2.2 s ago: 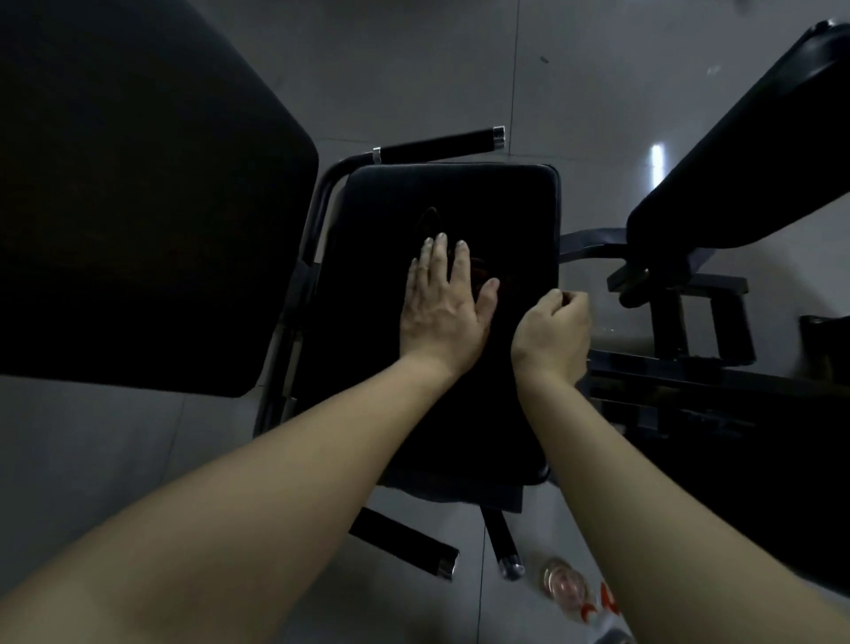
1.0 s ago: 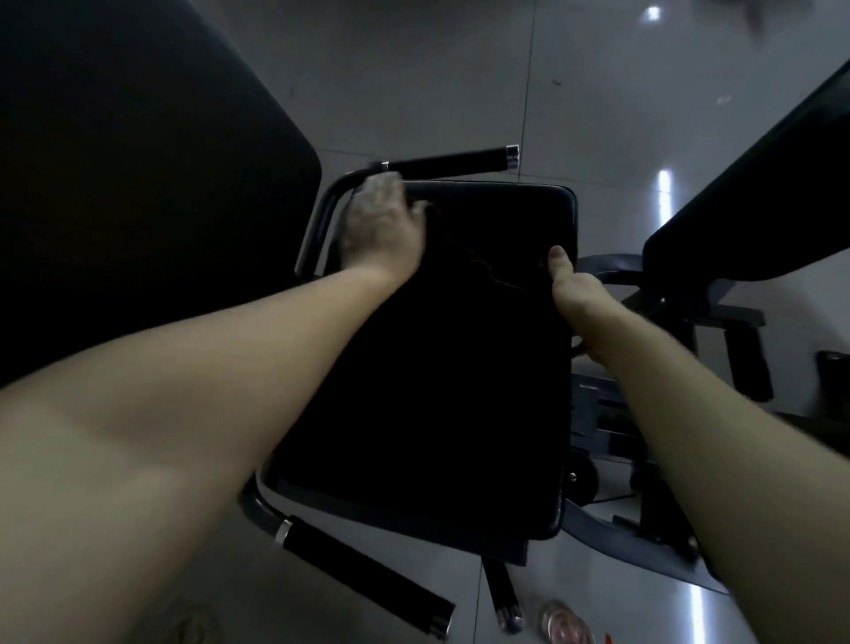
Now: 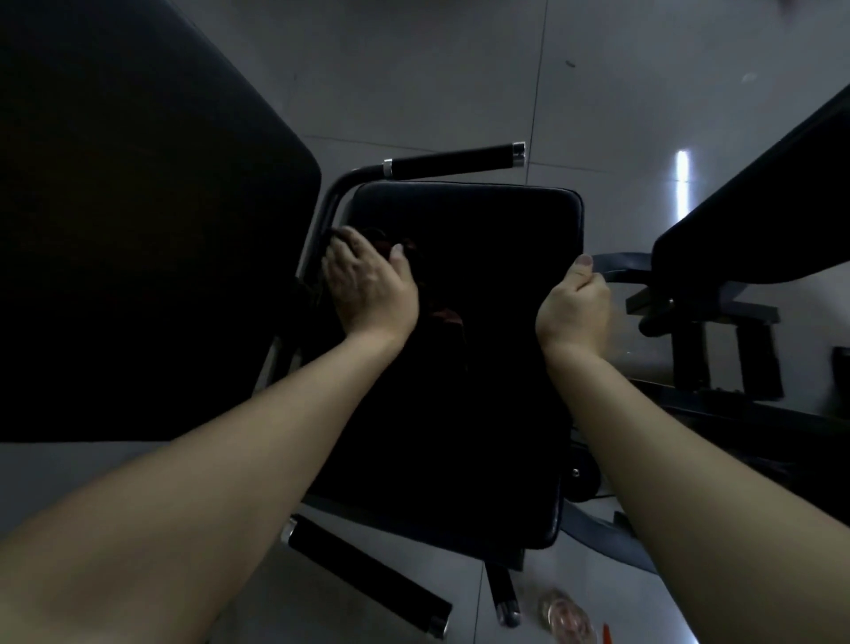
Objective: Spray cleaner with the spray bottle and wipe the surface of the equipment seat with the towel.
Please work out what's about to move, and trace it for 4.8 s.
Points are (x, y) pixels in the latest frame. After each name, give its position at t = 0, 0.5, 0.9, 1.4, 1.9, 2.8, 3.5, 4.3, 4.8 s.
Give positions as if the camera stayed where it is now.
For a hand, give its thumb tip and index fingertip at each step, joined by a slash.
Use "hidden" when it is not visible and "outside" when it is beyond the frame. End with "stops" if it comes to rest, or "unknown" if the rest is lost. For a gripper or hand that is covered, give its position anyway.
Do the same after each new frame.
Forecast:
dark reddish-brown towel: (398, 285) (479, 291) (400, 289) (368, 328) (336, 461) (408, 431) (473, 375) (554, 239) (572, 323)
left hand: (394, 249)/(342, 233) (509, 312)/(482, 259) (400, 254)/(355, 228) (395, 321)/(355, 285) (355, 459)/(323, 409) (442, 468)/(422, 408) (503, 402)/(478, 348) (583, 247)/(558, 201) (601, 334)/(588, 270)
right hand: (588, 253)/(563, 279) (600, 260)/(571, 281) (563, 334)/(555, 355) (567, 334)/(558, 351) (566, 335)/(560, 351) (568, 336)/(556, 355) (582, 353)/(552, 354) (562, 389)/(556, 368) (643, 399)/(566, 389)

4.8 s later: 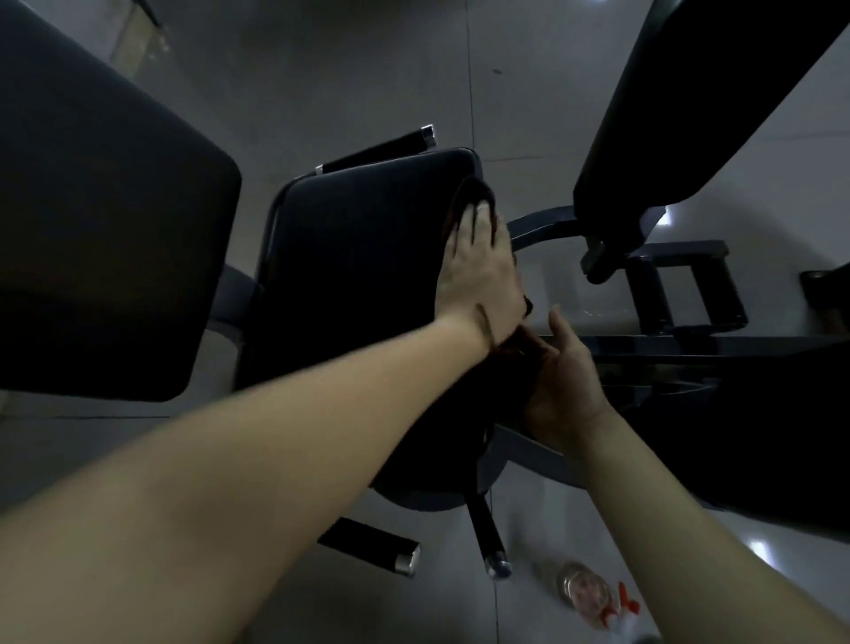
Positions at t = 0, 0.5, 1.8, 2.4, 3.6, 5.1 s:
dark reddish-brown towel: (485, 259) (480, 251) (470, 325) (468, 177) (469, 233) (485, 366)
left hand: (510, 262)/(487, 208) (498, 271)/(482, 194) (407, 263)/(391, 235) (412, 267)/(393, 236) stops
right hand: (552, 307)/(490, 318) (548, 311)/(524, 314) (463, 346)/(492, 295) (472, 166)/(479, 173) (468, 213)/(476, 221) (469, 376)/(498, 346)

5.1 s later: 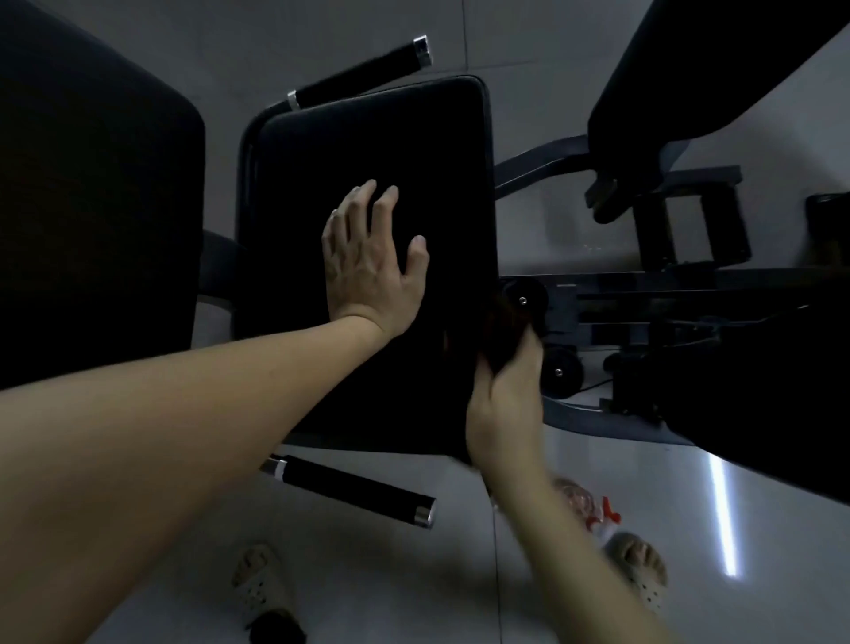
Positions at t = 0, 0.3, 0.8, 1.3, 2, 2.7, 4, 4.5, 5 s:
dark reddish-brown towel: (497, 339) (479, 236) (488, 298) (498, 359) (471, 439) (464, 413) (388, 416) (252, 427) (268, 316)
left hand: (414, 237)/(392, 195) (414, 237)/(390, 195) (414, 235)/(390, 192) (411, 233)/(386, 191) (299, 426)/(240, 397) (283, 449)/(241, 399) (258, 458)/(263, 446) (246, 430)/(264, 393) (255, 309)/(260, 313)
right hand: (481, 351)/(510, 316) (480, 235)/(491, 224) (487, 294)/(493, 277) (483, 371)/(514, 331) (478, 443)/(477, 403) (487, 420)/(434, 371) (395, 416)/(343, 374) (269, 471)/(222, 401) (361, 319)/(371, 264)

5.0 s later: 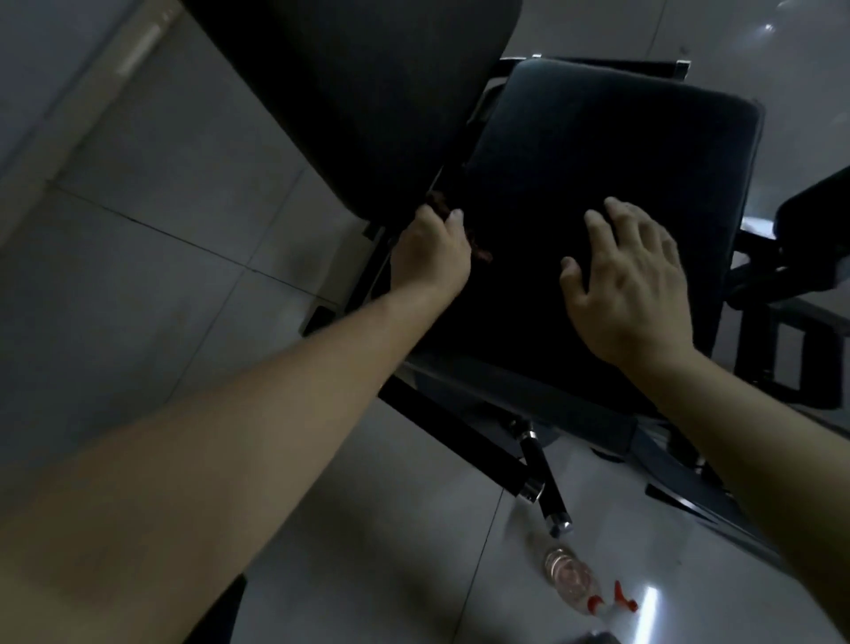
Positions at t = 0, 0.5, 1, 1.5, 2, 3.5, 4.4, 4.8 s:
dark reddish-brown towel: (449, 223) (456, 210) (459, 227) (480, 160) (512, 88) (595, 68) (754, 146) (575, 65)
left hand: (453, 206)/(435, 219) (469, 205)/(445, 224) (466, 231)/(426, 231) (487, 181)/(452, 176) (521, 91)/(492, 120) (602, 73)/(586, 72) (752, 120)/(734, 111) (603, 54)/(560, 83)
right hand: (571, 258)/(600, 213) (569, 258)/(599, 214) (580, 240)/(603, 208) (625, 193)/(650, 164) (626, 193)/(650, 161) (624, 194)/(647, 161) (715, 165)/(734, 182) (719, 161)/(731, 179)

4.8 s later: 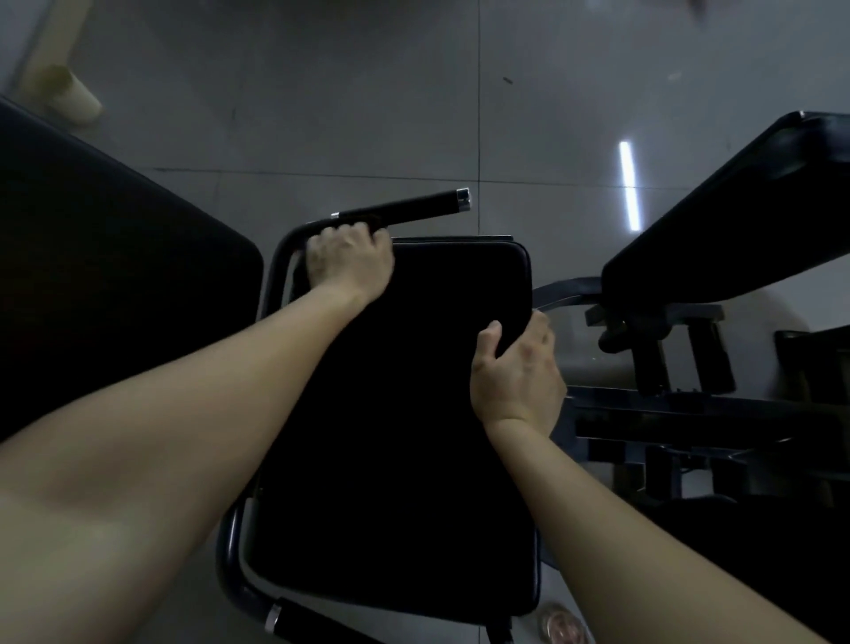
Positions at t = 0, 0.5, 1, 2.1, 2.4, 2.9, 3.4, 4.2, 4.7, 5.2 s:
dark reddish-brown towel: (361, 236) (458, 243) (535, 259) (440, 264) (376, 255) (344, 267) (318, 474) hidden (61, 419) outside
left hand: (379, 228)/(359, 248) (439, 235)/(419, 241) (548, 261)/(527, 260) (424, 304)/(413, 258) (380, 261)/(340, 243) (342, 274)/(299, 266) (299, 547)/(315, 521) unknown
right hand: (500, 322)/(525, 315) (499, 322)/(523, 315) (499, 321)/(524, 316) (502, 322)/(531, 314) (501, 322)/(526, 318) (504, 322)/(529, 317) (472, 399)/(511, 359) unknown

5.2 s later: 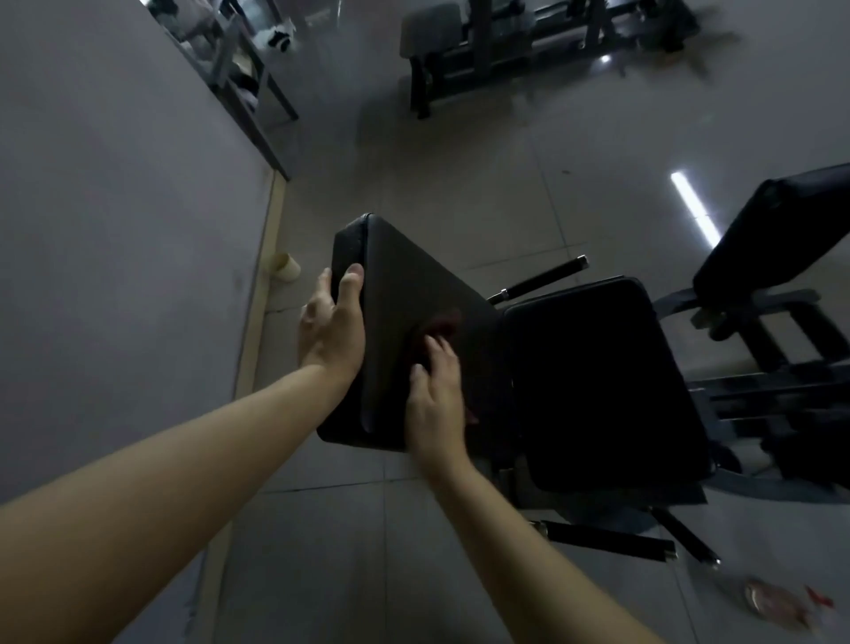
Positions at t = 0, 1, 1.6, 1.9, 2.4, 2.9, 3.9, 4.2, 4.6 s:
dark reddish-brown towel: (441, 345) (390, 254) (474, 290) (385, 218) (488, 301) (392, 307) (389, 286) (431, 255) (388, 266)
left hand: (354, 259)/(340, 261) (345, 256)/(341, 259) (361, 263)/(334, 259) (363, 284)/(331, 259) (367, 289)/(333, 263) (341, 266)/(338, 262) stops
right hand: (416, 362)/(425, 333) (366, 293)/(364, 252) (450, 294)/(453, 289) (411, 249)/(398, 226) (486, 304)/(489, 309) (367, 356)/(358, 318) (380, 321)/(381, 289) (431, 254)/(432, 244) (379, 293)/(365, 295)

